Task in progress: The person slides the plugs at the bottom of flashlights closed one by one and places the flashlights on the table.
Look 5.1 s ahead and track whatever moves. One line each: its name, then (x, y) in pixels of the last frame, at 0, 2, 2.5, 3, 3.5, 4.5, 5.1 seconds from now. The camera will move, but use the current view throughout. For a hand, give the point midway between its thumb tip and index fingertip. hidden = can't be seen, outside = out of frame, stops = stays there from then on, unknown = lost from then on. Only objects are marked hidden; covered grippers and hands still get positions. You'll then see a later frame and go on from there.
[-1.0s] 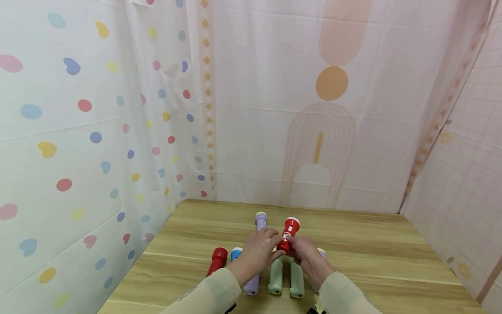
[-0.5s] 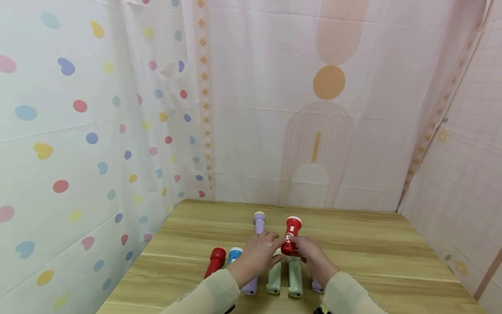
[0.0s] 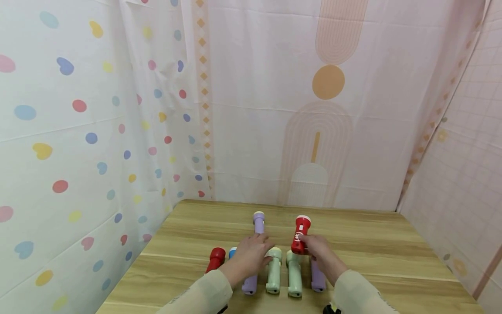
red flashlight with white rim: (300, 235) (343, 268) stops
left hand: (262, 250) (246, 258) (245, 258) (240, 257) (240, 238) (248, 219) (254, 218)
right hand: (287, 237) (335, 271) (333, 272) (333, 259) (307, 259) (304, 265) (305, 264)

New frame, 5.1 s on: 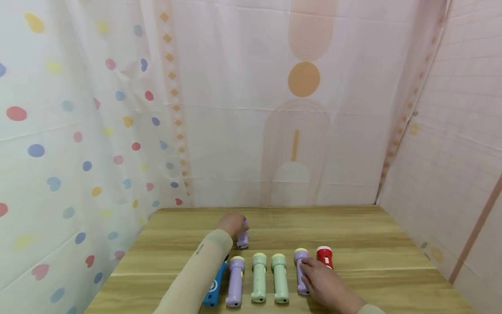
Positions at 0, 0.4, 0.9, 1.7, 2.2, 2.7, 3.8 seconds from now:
purple flashlight with cream rim: (243, 233) (244, 232) (244, 232) (253, 228) (259, 223) (269, 224) hidden
left hand: (235, 224) (236, 226) (234, 230) (242, 230) (248, 226) (257, 227) unknown
right hand: (288, 269) (289, 269) (289, 268) (289, 269) (270, 248) (258, 243) unknown

